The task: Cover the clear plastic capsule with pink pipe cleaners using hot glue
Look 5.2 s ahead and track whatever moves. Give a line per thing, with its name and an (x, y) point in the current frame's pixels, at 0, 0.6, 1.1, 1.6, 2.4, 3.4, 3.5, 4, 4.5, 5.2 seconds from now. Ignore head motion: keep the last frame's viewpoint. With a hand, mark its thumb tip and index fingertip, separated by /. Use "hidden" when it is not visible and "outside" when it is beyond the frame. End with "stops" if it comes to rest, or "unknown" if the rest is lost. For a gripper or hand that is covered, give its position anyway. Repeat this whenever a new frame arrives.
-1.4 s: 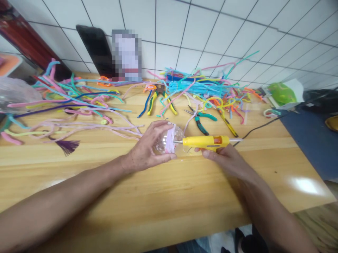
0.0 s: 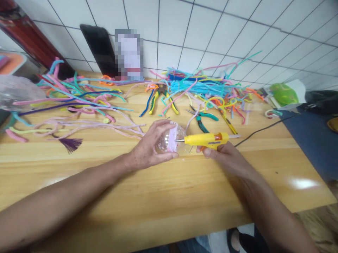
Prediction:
right hand: (199, 150)/(199, 152) (200, 149)/(199, 152) (201, 149)/(202, 153) (200, 149)/(201, 152) (200, 149)/(202, 153) (201, 149)/(205, 154) stops

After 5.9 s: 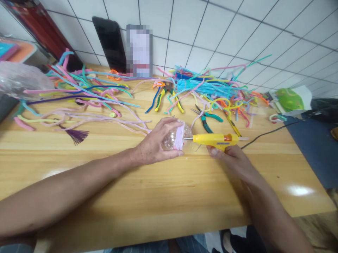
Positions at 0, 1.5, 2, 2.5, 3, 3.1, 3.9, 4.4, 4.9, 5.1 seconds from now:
yellow hot glue gun: (217, 141) (216, 141) (217, 141) (216, 141) (218, 142) (219, 143) (223, 152) stops
right hand: (207, 148)/(212, 155) (206, 149)/(210, 154) (206, 148)/(210, 155) (206, 148)/(212, 156) (207, 149)/(210, 154) (209, 149)/(211, 154) (216, 155)/(216, 155) stops

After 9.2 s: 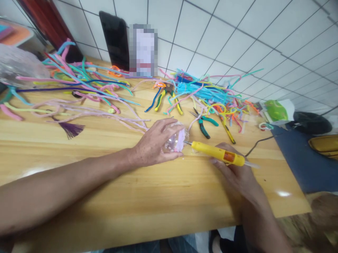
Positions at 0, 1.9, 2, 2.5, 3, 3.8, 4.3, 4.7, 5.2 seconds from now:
yellow hot glue gun: (218, 154) hidden (270, 144) stops
pale pink pipe cleaner: (199, 116) (199, 116) (199, 116) (197, 119) (197, 120) (216, 82) (238, 78) (225, 94) (219, 99)
left hand: (179, 153)/(185, 128) (177, 149)/(183, 128) (177, 150)/(183, 128) (176, 151)/(184, 128) (177, 150)/(182, 128) (181, 155)/(186, 130) (176, 145)/(184, 131) stops

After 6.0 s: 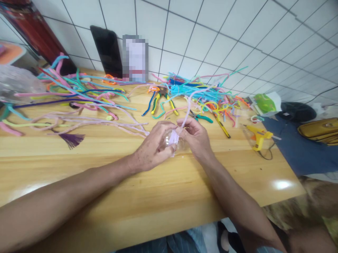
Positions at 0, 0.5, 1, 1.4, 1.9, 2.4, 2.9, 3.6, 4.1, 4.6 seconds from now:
pale pink pipe cleaner: (190, 100) (187, 101) (183, 111) (179, 115) (178, 115) (180, 114) (181, 115) (182, 115) stops
left hand: (174, 146)/(180, 129) (173, 146)/(181, 128) (174, 150)/(186, 133) (172, 149)/(183, 137) stops
right hand: (174, 129)/(176, 124) (176, 126)/(178, 124) (175, 125)/(178, 126) (178, 124)/(180, 125) (182, 138)/(183, 136) (181, 140)/(183, 137) (181, 141)/(182, 136) stops

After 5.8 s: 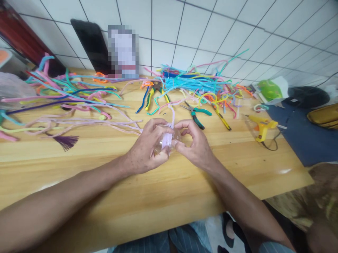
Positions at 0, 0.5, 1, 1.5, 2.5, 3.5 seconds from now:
pale pink pipe cleaner: (173, 110) (173, 111) (173, 111) (177, 111) (183, 112) (175, 112)
left hand: (166, 146)/(174, 134) (165, 147)/(174, 135) (166, 147)/(175, 136) (167, 153)/(179, 141) (167, 156)/(183, 142) (167, 152)/(178, 135)
right hand: (173, 142)/(174, 130) (173, 142)/(174, 131) (173, 143)/(173, 131) (175, 130)/(173, 126) (172, 132)/(175, 131) (170, 149)/(172, 129)

